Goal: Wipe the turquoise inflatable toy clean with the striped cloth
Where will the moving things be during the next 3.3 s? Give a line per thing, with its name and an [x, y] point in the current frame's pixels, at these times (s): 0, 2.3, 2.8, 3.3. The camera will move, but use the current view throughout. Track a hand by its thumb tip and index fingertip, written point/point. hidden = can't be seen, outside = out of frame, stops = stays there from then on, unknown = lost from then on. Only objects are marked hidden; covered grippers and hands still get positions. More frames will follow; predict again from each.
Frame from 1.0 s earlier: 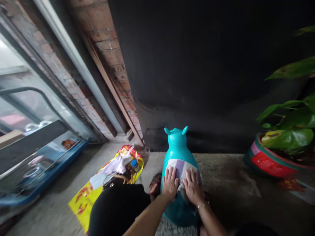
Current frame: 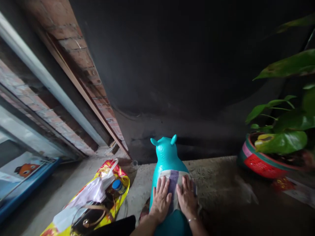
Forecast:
purple and white striped cloth: [174, 185] [170, 183] [173, 196] [169, 180]
left hand: [168, 193]/[168, 180] [162, 196]/[161, 185] [163, 209]/[162, 195] [161, 183]/[158, 176]
right hand: [178, 186]/[182, 177] [171, 187]/[173, 176] unknown

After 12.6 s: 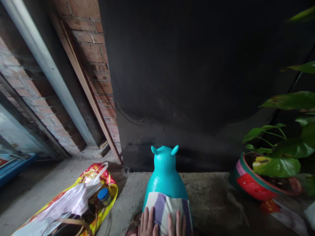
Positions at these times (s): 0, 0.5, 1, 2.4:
purple and white striped cloth: hidden [165, 200] [164, 213] [166, 217]

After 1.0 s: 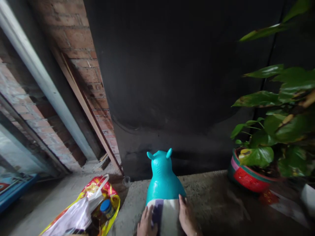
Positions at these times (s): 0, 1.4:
left hand: [151, 226]/[151, 206] outside

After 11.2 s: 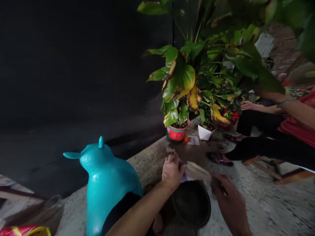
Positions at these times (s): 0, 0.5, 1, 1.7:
purple and white striped cloth: [193, 172] [185, 199] hidden hidden
left hand: [181, 167]/[179, 163] [181, 177]/[179, 172] [179, 175]/[178, 172] [178, 174]/[178, 170]
right hand: [212, 182]/[208, 175] [195, 198]/[193, 186] unknown

